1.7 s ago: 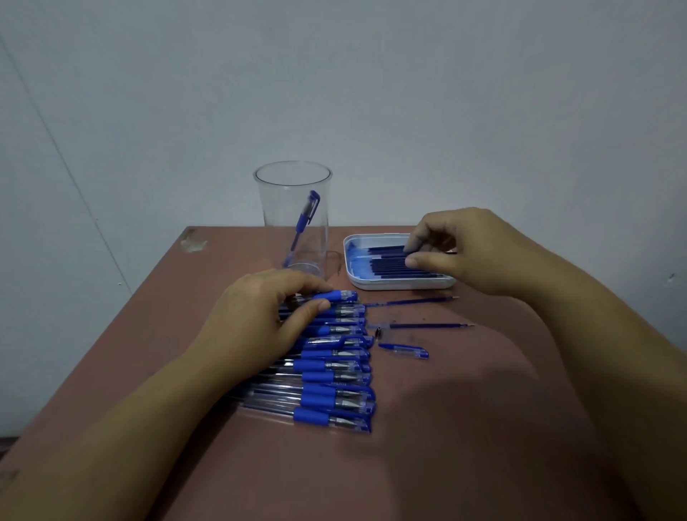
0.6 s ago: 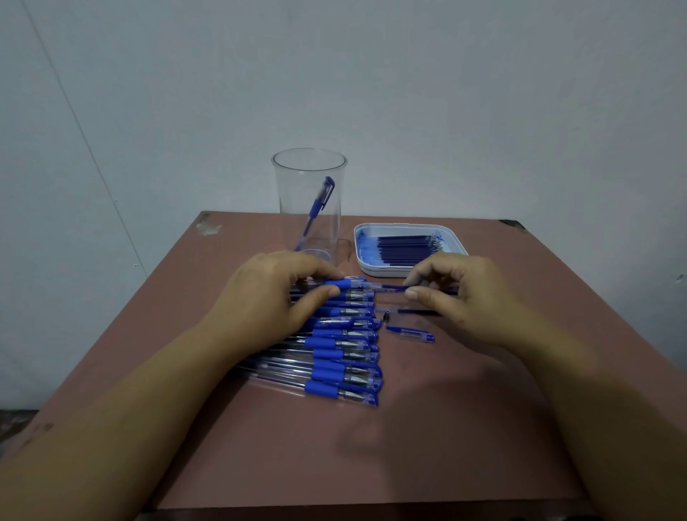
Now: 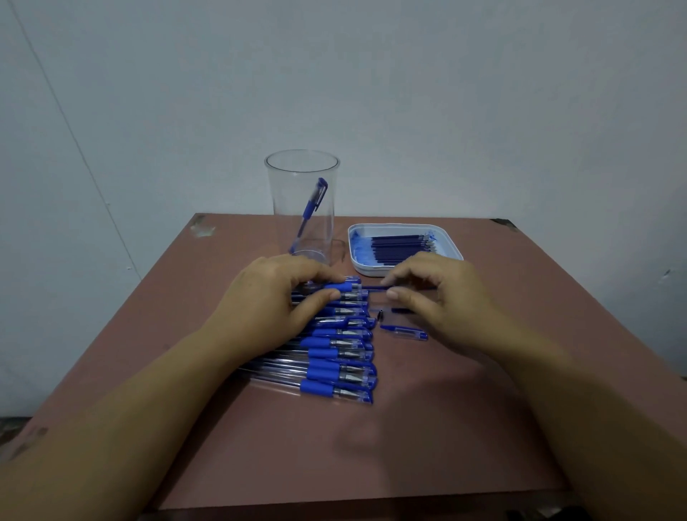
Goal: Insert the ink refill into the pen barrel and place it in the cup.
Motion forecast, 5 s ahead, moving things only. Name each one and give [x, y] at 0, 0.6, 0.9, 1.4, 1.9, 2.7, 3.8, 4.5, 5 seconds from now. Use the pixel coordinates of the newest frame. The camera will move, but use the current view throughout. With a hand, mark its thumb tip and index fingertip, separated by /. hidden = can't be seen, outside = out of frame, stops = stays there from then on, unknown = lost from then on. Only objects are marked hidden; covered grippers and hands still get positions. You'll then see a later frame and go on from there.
blue ink refill: [384, 288] [326, 284] hidden hidden hidden hidden hidden hidden hidden
small metal pen tip: [380, 316] [380, 316] [379, 314] [372, 284] [371, 285] [373, 287] [371, 288] stops
clear pen cap with blue clip: [407, 331] [407, 331] [407, 331] [407, 331] [407, 331] [407, 331] [407, 331] [407, 288] [393, 285]
right hand: [387, 291]/[380, 284] [382, 299]/[374, 283] [376, 312]/[371, 309] [375, 292]/[375, 282] [366, 295]/[363, 274] [368, 291]/[367, 281] [368, 288]/[368, 289] [401, 300]/[405, 294] [384, 292]/[384, 280]

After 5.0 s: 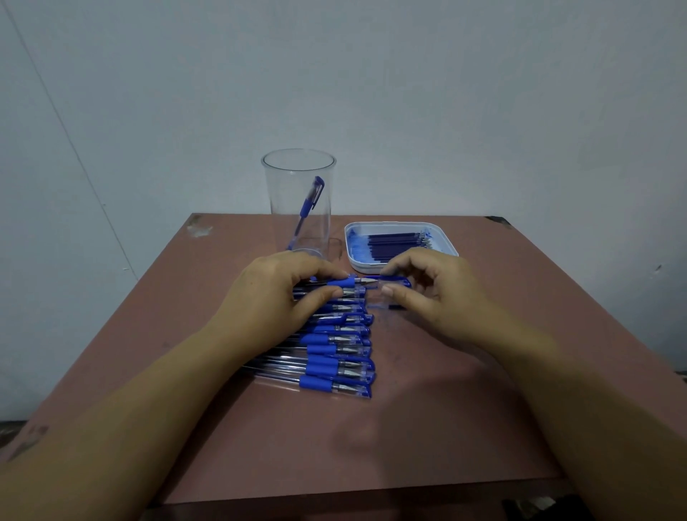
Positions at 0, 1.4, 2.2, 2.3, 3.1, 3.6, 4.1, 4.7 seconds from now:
clear pen barrel with blue grip: [317, 284] [367, 136] [303, 209] stops
clear pen cap with blue clip: [390, 281] [410, 115] [313, 179] stops
clear pen barrel with blue grip: hidden [302, 279] [302, 279] [302, 279] [317, 272] [340, 283] [328, 278] [322, 281]
clear pen cap with blue clip: hidden [342, 277] [342, 277] [342, 277] [357, 265] [381, 276] [376, 273] [376, 275]
left hand: [340, 288]/[347, 271] [299, 236]/[269, 156] [304, 244]/[267, 155] [300, 248]/[264, 160] [334, 327]/[320, 265] [356, 288]/[368, 273] [355, 282]/[355, 265] [354, 283]/[357, 265]
right hand: [382, 288]/[382, 276] [399, 122]/[429, 101] [336, 186]/[333, 156] [349, 216]/[344, 196] [356, 261]/[353, 264] [397, 266]/[390, 278] [379, 275]/[370, 256] [376, 275]/[370, 263]

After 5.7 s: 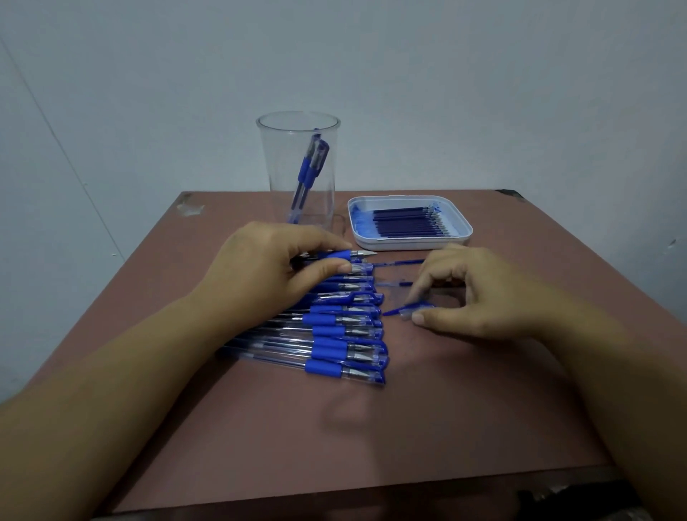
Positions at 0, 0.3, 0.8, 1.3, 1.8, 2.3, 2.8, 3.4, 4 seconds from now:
clear pen barrel with blue grip: [311, 257] [319, 264] [326, 269] [325, 269] [323, 267] [323, 268] [323, 270] [310, 262] [315, 265]
small metal pen tip: [366, 254] [374, 263] [380, 266] [377, 266] [379, 265] [377, 264] [378, 267] [405, 282] [394, 299]
left hand: [349, 259]/[351, 242] [343, 268]/[359, 250] [356, 274]/[363, 249] [351, 277]/[360, 251] [350, 276]/[359, 249] [351, 276]/[361, 250] [353, 278]/[362, 250] [343, 268]/[352, 243] [342, 272]/[353, 246]
right hand: [409, 320]/[408, 307] [398, 278]/[397, 269] [376, 273]/[379, 260] [378, 264]/[377, 263] [374, 275]/[376, 262] [379, 263]/[375, 257] [376, 270]/[376, 264] [403, 282]/[403, 276] [394, 280]/[390, 267]

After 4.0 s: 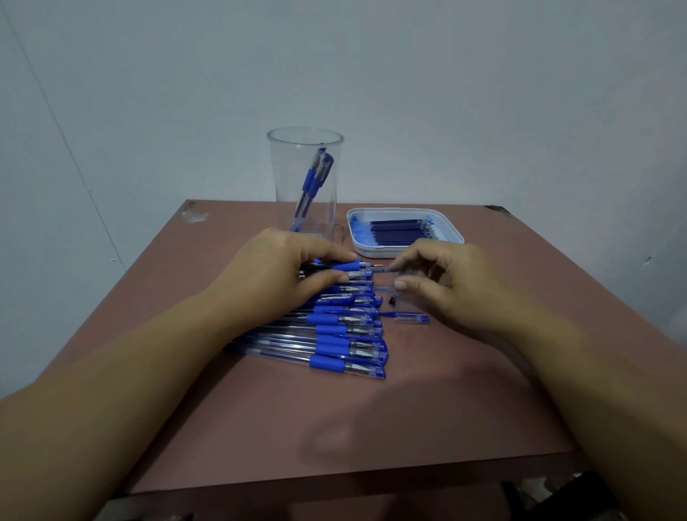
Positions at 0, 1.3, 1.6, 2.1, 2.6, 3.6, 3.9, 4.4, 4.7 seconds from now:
clear pen barrel with blue grip: [321, 266] [318, 262] [316, 262] [314, 259] [314, 260] [313, 258] [311, 255] stops
blue ink refill: [335, 266] [384, 259] [411, 258] [420, 277] stops
blue ink refill: hidden hidden hidden hidden hidden [411, 213] [411, 231] [413, 245] [409, 252]
left hand: [345, 274]/[355, 250] [342, 272]/[352, 250] [338, 272]/[347, 248] [337, 266]/[343, 245] [338, 264]/[343, 246] [339, 264]/[344, 245] [338, 259]/[344, 240] [337, 260]/[345, 233] [334, 260]/[342, 232]
right hand: [392, 283]/[389, 271] [377, 262]/[373, 254] [416, 257]/[415, 258] [424, 274]/[423, 275] [427, 226]/[424, 219] [411, 216]/[415, 209] [421, 240]/[427, 233] [417, 253]/[424, 249] [412, 260]/[419, 256]

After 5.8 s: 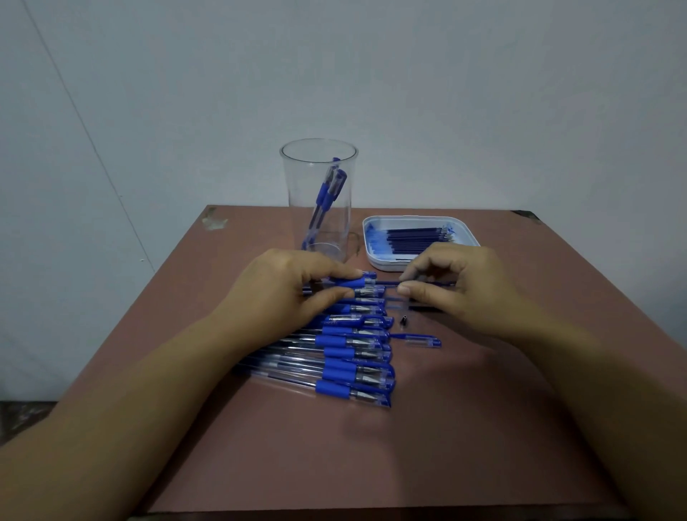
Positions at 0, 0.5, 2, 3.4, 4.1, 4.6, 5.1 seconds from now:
clear pen cap with blue clip: [418, 339] [418, 339] [418, 339] [418, 339] [418, 339] [429, 301] [400, 282]
small metal pen tip: [404, 322] [404, 322] [383, 282] [386, 284] [383, 280] [378, 276] [382, 283]
blue ink refill: [408, 283] [389, 281] hidden hidden hidden hidden hidden
right hand: [399, 289]/[400, 282] [394, 291]/[381, 274] [381, 291]/[378, 278] [380, 289]/[381, 283] [395, 314]/[399, 298] [429, 314]/[429, 302] [398, 292]/[399, 278]

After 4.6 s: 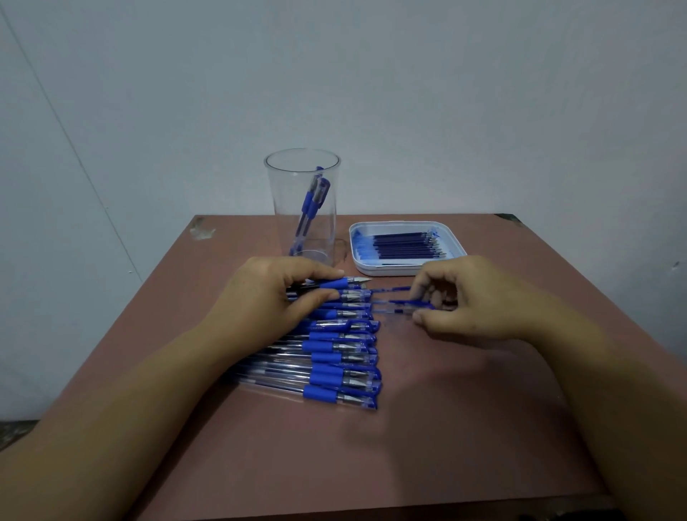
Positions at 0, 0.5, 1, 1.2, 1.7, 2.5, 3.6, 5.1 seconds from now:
clear pen barrel with blue grip: [312, 286] [318, 290] [321, 293] [333, 270] [377, 114] [311, 220] stops
clear pen cap with blue clip: [413, 304] [384, 286] [368, 284] [378, 255] [428, 96] [308, 191] stops
capped clear pen with blue grip: hidden hidden hidden hidden [304, 285] [304, 285] [304, 285] [343, 279]
left hand: [335, 291]/[343, 269] [343, 296]/[350, 273] [342, 291]/[346, 272] [352, 277]/[354, 248] [311, 233]/[280, 148] [310, 235]/[268, 150] [332, 343]/[321, 288] [335, 317]/[325, 261]
right hand: [413, 316]/[413, 304] [382, 296]/[383, 282] [362, 290]/[358, 279] [368, 263]/[367, 251] [418, 105]/[452, 87] [334, 155]/[329, 146] [349, 316]/[345, 300] [387, 275]/[380, 271]

